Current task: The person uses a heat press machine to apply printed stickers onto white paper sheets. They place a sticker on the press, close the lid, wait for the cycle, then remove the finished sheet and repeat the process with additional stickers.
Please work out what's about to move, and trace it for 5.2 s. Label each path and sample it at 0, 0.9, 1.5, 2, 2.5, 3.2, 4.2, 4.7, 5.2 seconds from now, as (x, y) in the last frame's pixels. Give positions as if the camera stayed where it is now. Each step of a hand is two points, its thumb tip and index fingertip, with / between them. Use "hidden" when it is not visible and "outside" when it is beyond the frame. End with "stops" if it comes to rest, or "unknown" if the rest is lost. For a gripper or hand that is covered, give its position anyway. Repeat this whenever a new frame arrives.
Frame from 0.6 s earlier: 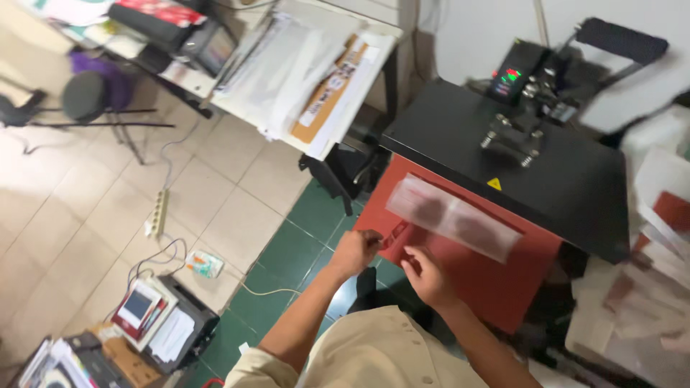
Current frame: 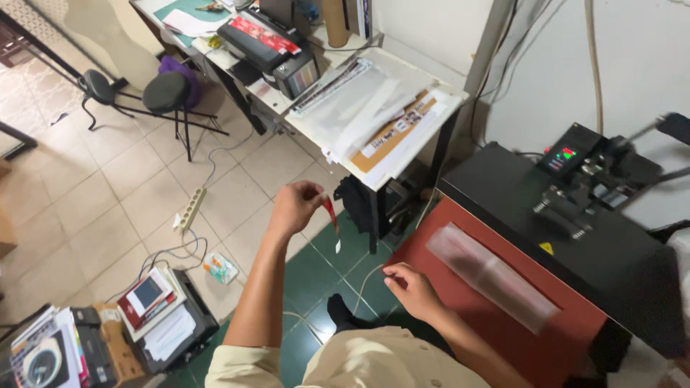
red printed lanyard strip: (331, 216) (310, 142) (260, 53) (264, 54) (252, 56) (255, 49) stops
left hand: (323, 198)/(319, 194) (244, 143)/(246, 142) (223, 19)/(224, 22) (259, 68)/(264, 54) (258, 72)/(256, 51) (278, 105)/(282, 103) (351, 183)/(363, 165) (390, 242)/(392, 242) (427, 263)/(425, 263)
right hand: (387, 281)/(386, 272) (356, 140)/(350, 139) (296, 79)/(297, 80) (301, 86)/(310, 81) (275, 92)/(283, 75) (310, 148)/(316, 152) (360, 255)/(367, 259) (394, 286)/(394, 291) (445, 360)/(446, 364)

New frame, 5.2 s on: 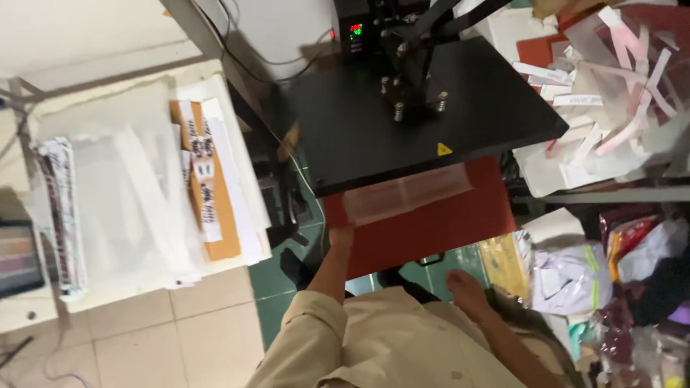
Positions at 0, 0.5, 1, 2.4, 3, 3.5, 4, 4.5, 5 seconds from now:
translucent paper sheet with faint pink stripes: (406, 194) (407, 193) (433, 203) (667, 120) (638, 85) (638, 85) hidden hidden hidden
left hand: (353, 224)/(351, 224) (362, 210)/(358, 212) (419, 251)/(417, 247) (666, 82)/(663, 82) (570, 161)/(562, 157) (434, 223)/(421, 219) (361, 328)/(344, 322) (310, 375)/(295, 368) (214, 340)/(198, 336)
right hand: (442, 273)/(443, 270) (466, 258)/(466, 256) (425, 242)/(424, 244) outside (603, 195)/(600, 189) (500, 181)/(491, 167) (390, 248)/(379, 227) (305, 273)/(299, 259) (185, 236)/(201, 219)

